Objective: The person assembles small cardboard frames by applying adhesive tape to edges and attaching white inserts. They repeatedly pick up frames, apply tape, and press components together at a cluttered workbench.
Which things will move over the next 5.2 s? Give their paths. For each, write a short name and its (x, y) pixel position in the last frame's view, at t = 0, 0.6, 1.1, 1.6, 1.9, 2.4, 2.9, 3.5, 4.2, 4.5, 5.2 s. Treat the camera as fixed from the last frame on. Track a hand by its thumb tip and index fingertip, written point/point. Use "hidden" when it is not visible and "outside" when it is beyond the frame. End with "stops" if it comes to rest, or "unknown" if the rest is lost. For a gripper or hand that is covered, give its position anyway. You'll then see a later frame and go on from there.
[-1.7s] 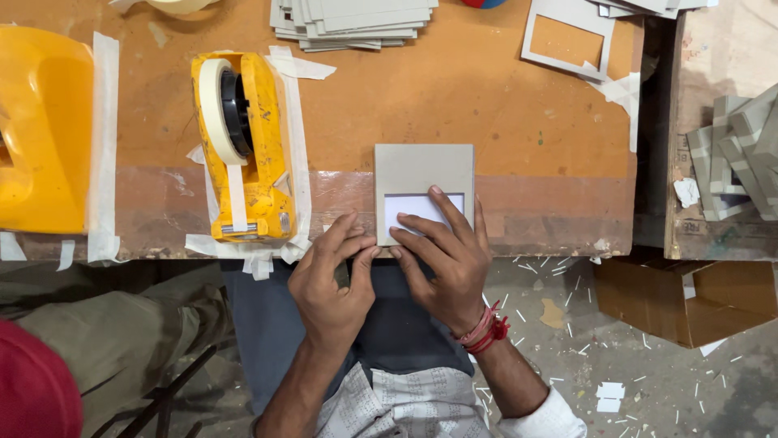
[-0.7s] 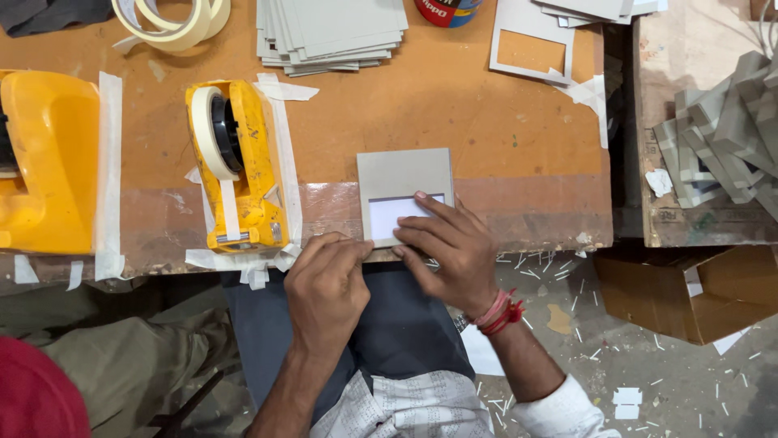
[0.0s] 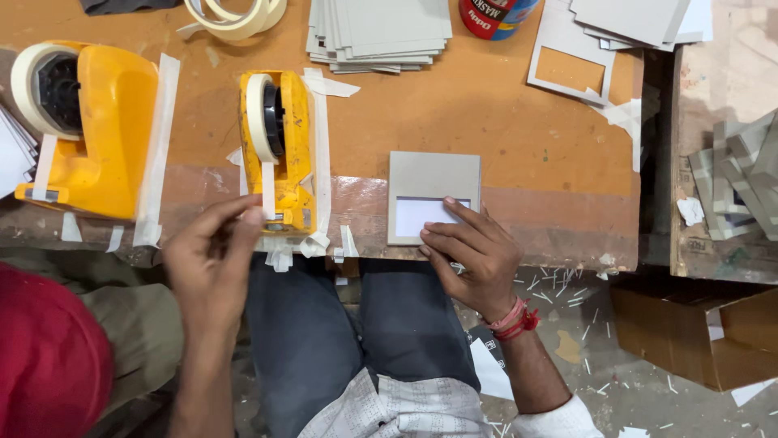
small piece of masking tape: hidden hidden (235, 259) (346, 255) (334, 239) (334, 234) (340, 236) (347, 236) (336, 237) (338, 241) (345, 248)
small piece of masking tape: hidden hidden (245, 244) (356, 237) (359, 230) (365, 232) (368, 235) (370, 237) (390, 255) (389, 254) hidden
left hand: (247, 215)/(241, 199) (236, 242)/(192, 225) (260, 253)/(215, 254) (371, 263)/(334, 243) (380, 259)/(322, 229) (382, 259)/(322, 225) (384, 257)/(326, 226) (384, 256)/(334, 227) (390, 262)/(336, 237) (388, 262)/(338, 241) (388, 259)/(344, 243)
right hand: (427, 242)/(427, 238) (427, 241)/(426, 235) (428, 243)/(427, 238) (425, 249)/(422, 241) (423, 249)/(421, 241) (424, 249)/(421, 242) (408, 254)/(407, 249) (406, 255)/(405, 248) (407, 255)/(405, 251) (407, 254)/(406, 251) (405, 260)/(402, 256)

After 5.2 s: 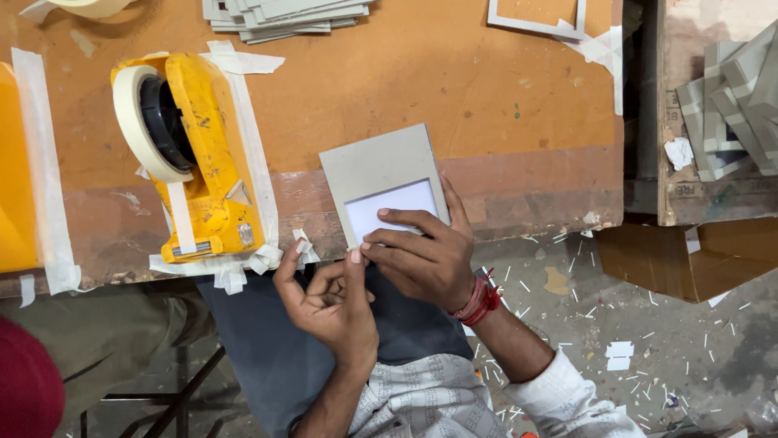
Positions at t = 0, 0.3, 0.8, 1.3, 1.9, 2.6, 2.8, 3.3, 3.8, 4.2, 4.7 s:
grey cardboard frame with white insert: (385, 189) (386, 189) (377, 211) (367, 223) (369, 218) (368, 217) (370, 216) (373, 225) (381, 190) (369, 192) (369, 192)
small piece of masking tape: (304, 247) (309, 242) (326, 285) (282, 285) (271, 277) (273, 266) (265, 278) (265, 278) (270, 272) (278, 280) (346, 313)
left hand: (355, 254)/(302, 241) (353, 248)/(306, 241) (352, 272)/(309, 280) (337, 291)/(277, 279) (340, 281)/(277, 274) (332, 281)/(286, 264) (333, 278)/(313, 252) (341, 280)/(316, 256) (259, 287)/(249, 280) (280, 303)/(282, 298) (353, 322)/(344, 311)
right hand: (374, 253)/(369, 251) (374, 253)/(370, 253) (378, 269)/(368, 275) (369, 276)/(355, 283) (371, 275)/(357, 282) (370, 274)/(356, 282) (372, 272)/(358, 282) (366, 295)/(359, 281) (387, 273)/(389, 260) (380, 323)/(388, 312) (359, 319)/(359, 307)

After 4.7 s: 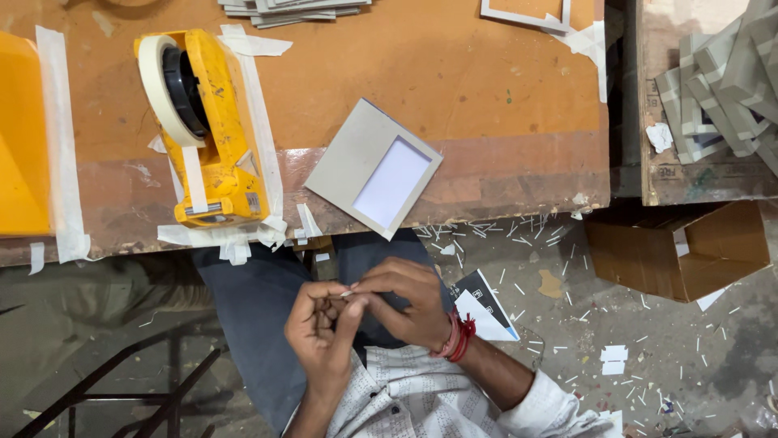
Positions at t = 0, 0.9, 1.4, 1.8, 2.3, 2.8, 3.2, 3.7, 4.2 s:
grey cardboard frame with white insert: (373, 169) (378, 161) (371, 182) (381, 187) (370, 182) stops
small piece of masking tape: (346, 292) (337, 289) (294, 256) (317, 223) (318, 222) (318, 225) (319, 227) (320, 229) (344, 255)
left hand: (353, 301)/(344, 292) (324, 285)/(323, 285) (332, 281)/(292, 264) (361, 255)/(310, 231) (362, 254)/(313, 229) (360, 253)/(313, 231) (356, 251)/(315, 234) (357, 247)/(316, 231) (339, 257)/(332, 251)
right hand: (358, 297)/(359, 285) (414, 207)/(409, 191) (377, 262)/(371, 222) (373, 256)/(382, 244) (374, 249)/(371, 236) (370, 251)/(372, 235) stops

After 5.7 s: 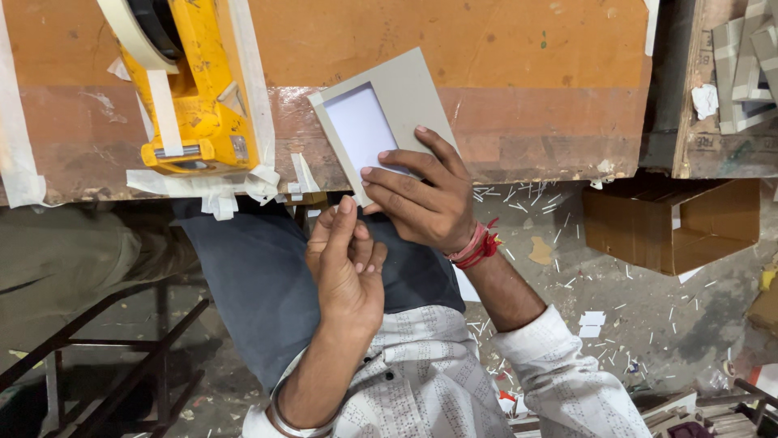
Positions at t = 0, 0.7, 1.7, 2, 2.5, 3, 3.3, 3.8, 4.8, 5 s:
grey cardboard frame with white insert: (389, 127) (391, 123) (386, 124) (387, 122) (387, 120) (383, 124) (379, 124) (385, 124) (368, 136) (371, 146)
small piece of masking tape: (355, 201) (343, 196) (339, 215) (336, 210) (341, 202) (354, 202) hidden hidden hidden hidden
left hand: (342, 206)/(344, 215) (355, 193)/(339, 200) (350, 208)/(345, 210) (352, 202)/(348, 207) (357, 192)/(351, 202) (327, 209)/(329, 204) (350, 215)/(361, 202) (358, 200)/(379, 202) (321, 199)/(336, 208) (311, 209)/(313, 207)
right hand: (360, 205)/(369, 188) (367, 199)/(369, 182) (366, 200)/(369, 184) (366, 198)/(368, 182) (368, 193)/(367, 178) (365, 200)/(369, 184) (367, 197)/(367, 189) (367, 194)/(368, 186) (359, 201)/(365, 180) (365, 223)/(374, 155)

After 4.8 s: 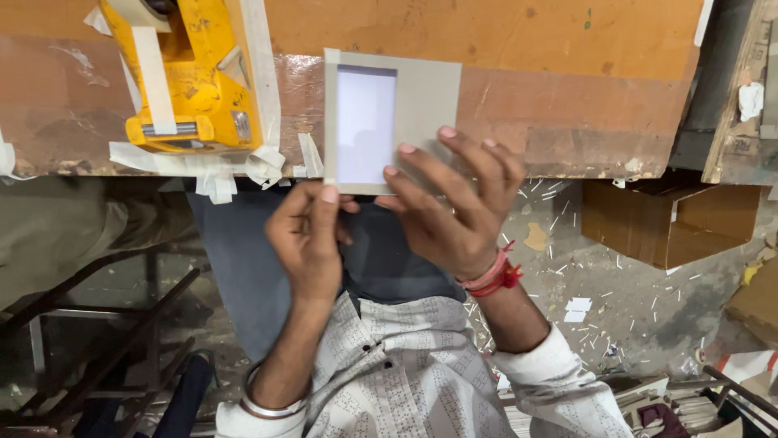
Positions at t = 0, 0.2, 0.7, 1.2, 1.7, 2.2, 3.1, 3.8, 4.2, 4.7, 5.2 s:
grey cardboard frame with white insert: (391, 125) (396, 136) (393, 137) (389, 135) (392, 135) (389, 133) (392, 133) (394, 138) (326, 128) (365, 129) (399, 107)
small piece of masking tape: hidden hidden hidden hidden (162, 90) (235, 181) (382, 193) (389, 200) hidden hidden hidden
left hand: (334, 188)/(349, 199) (324, 198)/(325, 196) (351, 196)/(344, 173) (299, 201)/(277, 183) (149, 95)/(167, 114) (246, 192)/(244, 194) (366, 191)/(355, 209) (382, 208)/(389, 218) (375, 198)/(387, 227) (319, 233)/(315, 243) (460, 303)/(465, 298)
right hand: (376, 194)/(386, 173) (381, 218)/(399, 147) (383, 221)/(406, 119) (388, 208)/(406, 140) (386, 205)/(413, 149) (383, 205)/(410, 148) (393, 203)/(407, 154) (395, 199)/(409, 151) (397, 229)/(412, 126) (385, 203)/(403, 134) (403, 198)/(410, 157)

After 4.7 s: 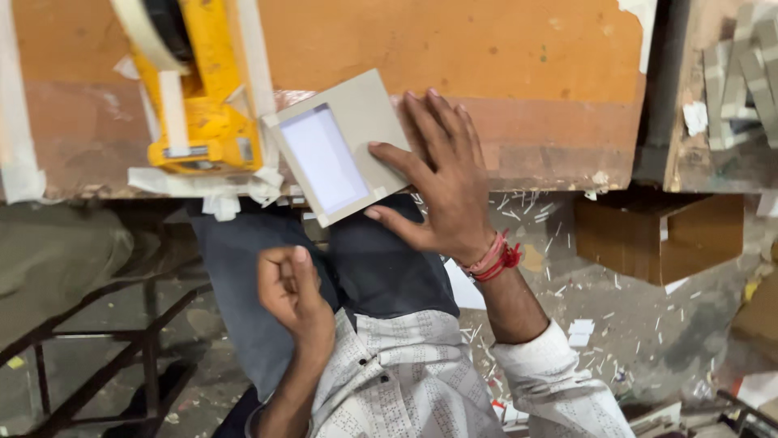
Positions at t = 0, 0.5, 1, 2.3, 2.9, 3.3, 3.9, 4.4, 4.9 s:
grey cardboard frame with white insert: (340, 146) (370, 124) (377, 125) (383, 114) (391, 113) (380, 110) stops
small piece of masking tape: hidden hidden hidden hidden hidden (151, 161) (106, 200) (68, 233) (57, 210)
left hand: (308, 247)/(306, 257) (449, 304)/(454, 299) (401, 264)/(403, 260) (352, 177)/(346, 161) (139, 154)/(103, 142) (137, 182)/(155, 200) (129, 156)/(9, 158) (157, 191)/(100, 220) (142, 201)/(82, 218)
right hand: (366, 212)/(376, 147) (382, 207)/(384, 168) (381, 208)/(388, 171) (400, 174)/(403, 162) (401, 168)/(404, 160) (396, 169)/(400, 161) stops

